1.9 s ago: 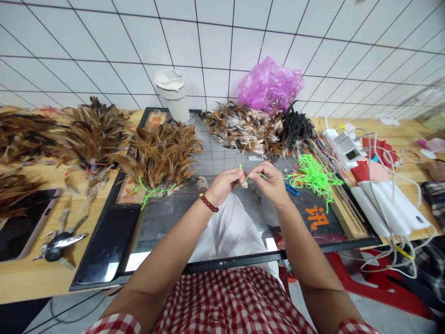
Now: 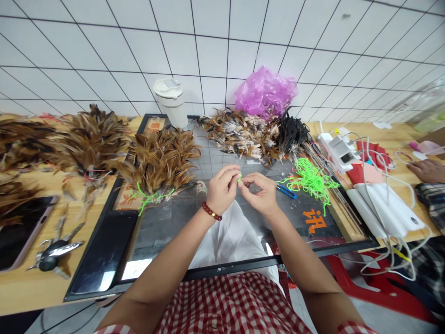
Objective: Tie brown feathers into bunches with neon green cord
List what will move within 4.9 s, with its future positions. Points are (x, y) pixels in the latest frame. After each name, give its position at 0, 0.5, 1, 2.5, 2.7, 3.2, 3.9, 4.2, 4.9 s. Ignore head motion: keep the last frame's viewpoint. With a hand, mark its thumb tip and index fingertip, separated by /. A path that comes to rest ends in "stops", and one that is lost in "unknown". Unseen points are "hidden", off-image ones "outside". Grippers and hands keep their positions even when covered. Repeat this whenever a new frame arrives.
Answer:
brown feather bunch with neon green cord: (239, 177) (239, 172) (239, 168) (136, 183) (138, 185) (143, 182) hidden hidden hidden
left hand: (237, 177)/(243, 175) (242, 177)/(245, 177) (242, 180)/(244, 183) (151, 191)/(150, 194) (144, 195)/(143, 198) (185, 203)/(179, 190) (222, 168)/(216, 163) (212, 165)/(205, 162) (215, 167)/(209, 162)
right hand: (242, 185)/(241, 185) (249, 177)/(247, 179) (259, 173)/(255, 175) (233, 191)/(231, 193) (231, 193)/(229, 194) (229, 197)/(226, 197) (230, 190)/(228, 190) (238, 175)/(239, 163) (248, 152)/(246, 136)

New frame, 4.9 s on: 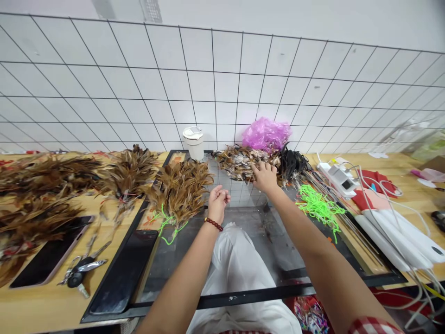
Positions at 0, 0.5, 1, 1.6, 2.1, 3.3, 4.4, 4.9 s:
left hand: (227, 191)/(222, 187) (228, 191)/(223, 187) (228, 192)/(223, 187) (229, 193)/(224, 188) (229, 193)/(225, 187) (245, 202)/(245, 201) (244, 198)/(244, 196) (243, 197)/(244, 196)
right hand: (256, 179)/(253, 165) (255, 189)/(253, 191) (265, 202)/(255, 191) (270, 198)/(263, 194) (256, 183)/(255, 184) (250, 198)/(246, 194) (245, 203)/(240, 203) (240, 210)/(240, 213)

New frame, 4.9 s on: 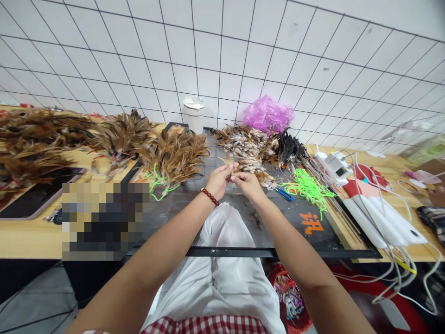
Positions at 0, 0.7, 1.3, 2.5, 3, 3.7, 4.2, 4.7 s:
small bunch of brown and dark feathers: (232, 166) (229, 163) (236, 169) (234, 167) (239, 169) (222, 161) stops
left hand: (235, 165)/(236, 165) (234, 166)/(233, 169) (239, 173)/(239, 173) (238, 170)/(237, 170) (246, 179)/(244, 182) (229, 165)/(228, 167) stops
right hand: (231, 178)/(230, 182) (240, 193)/(238, 191) (241, 171)/(244, 174) (237, 176)/(238, 178) (239, 172)/(241, 176) (247, 172)/(250, 157) (251, 171)/(247, 166) (240, 182)/(241, 178)

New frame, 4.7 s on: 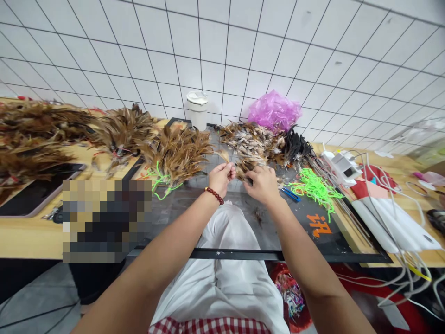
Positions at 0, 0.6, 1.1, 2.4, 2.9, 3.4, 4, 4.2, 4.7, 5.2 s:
small bunch of brown and dark feathers: (225, 159) (231, 162) (243, 167) (224, 158) (241, 166) (243, 166) (245, 167) (245, 167) (240, 163) (229, 158)
left hand: (233, 164)/(232, 166) (238, 166)/(237, 168) (246, 172)/(245, 173) (231, 161)/(230, 163) (245, 171)/(243, 173) (247, 174)/(247, 175) (250, 178)/(248, 181) (250, 176)/(252, 180) (243, 168)/(243, 169) (236, 164)/(236, 165)
right hand: (245, 181)/(246, 178) (251, 167)/(250, 171) (247, 169)/(247, 172) (248, 174)/(245, 175) (247, 168)/(247, 171) (248, 167)/(248, 169) (248, 175)/(245, 175) (249, 170)/(249, 175) (245, 172)/(250, 164) (249, 173)/(248, 168)

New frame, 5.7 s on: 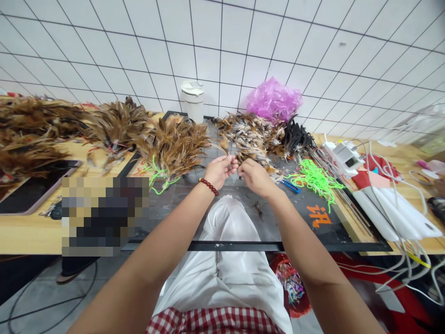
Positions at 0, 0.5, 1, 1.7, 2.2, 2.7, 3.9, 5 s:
small bunch of brown and dark feathers: (227, 150) (224, 150) (227, 151) (224, 151) (239, 157) (242, 158) (217, 149) (239, 156)
left hand: (234, 156)/(234, 158) (232, 156)/(231, 158) (235, 158)/(235, 159) (233, 158)/(233, 159) (245, 161)/(243, 162) (247, 167)/(247, 170) (226, 150)/(226, 153) (246, 164)/(244, 168)
right hand: (243, 173)/(238, 175) (244, 176)/(236, 177) (250, 161)/(247, 161) (248, 162)/(247, 160) (243, 162)/(251, 159) (246, 159)/(247, 166) (241, 169)/(239, 168) (245, 162)/(244, 163)

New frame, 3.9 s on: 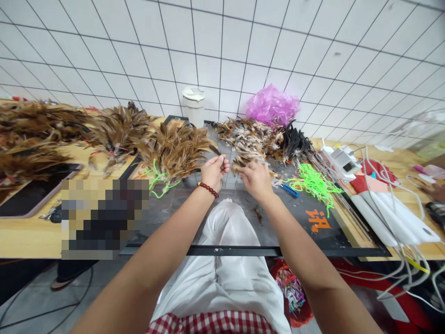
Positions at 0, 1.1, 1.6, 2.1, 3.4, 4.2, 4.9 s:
small bunch of brown and dark feathers: (218, 153) (239, 160) (230, 156) (243, 161) (225, 155) (235, 158) (243, 162)
left hand: (226, 155)/(226, 157) (246, 169)/(244, 173) (236, 163)/(237, 165) (244, 171)/(246, 172) (233, 161)/(233, 162) (239, 165)/(240, 166) (246, 170)/(246, 173)
right hand: (240, 174)/(239, 172) (245, 166)/(244, 167) (253, 183)/(253, 186) (246, 168)/(249, 171) (255, 172)/(251, 170) (247, 166)/(254, 161) (245, 167)/(247, 169)

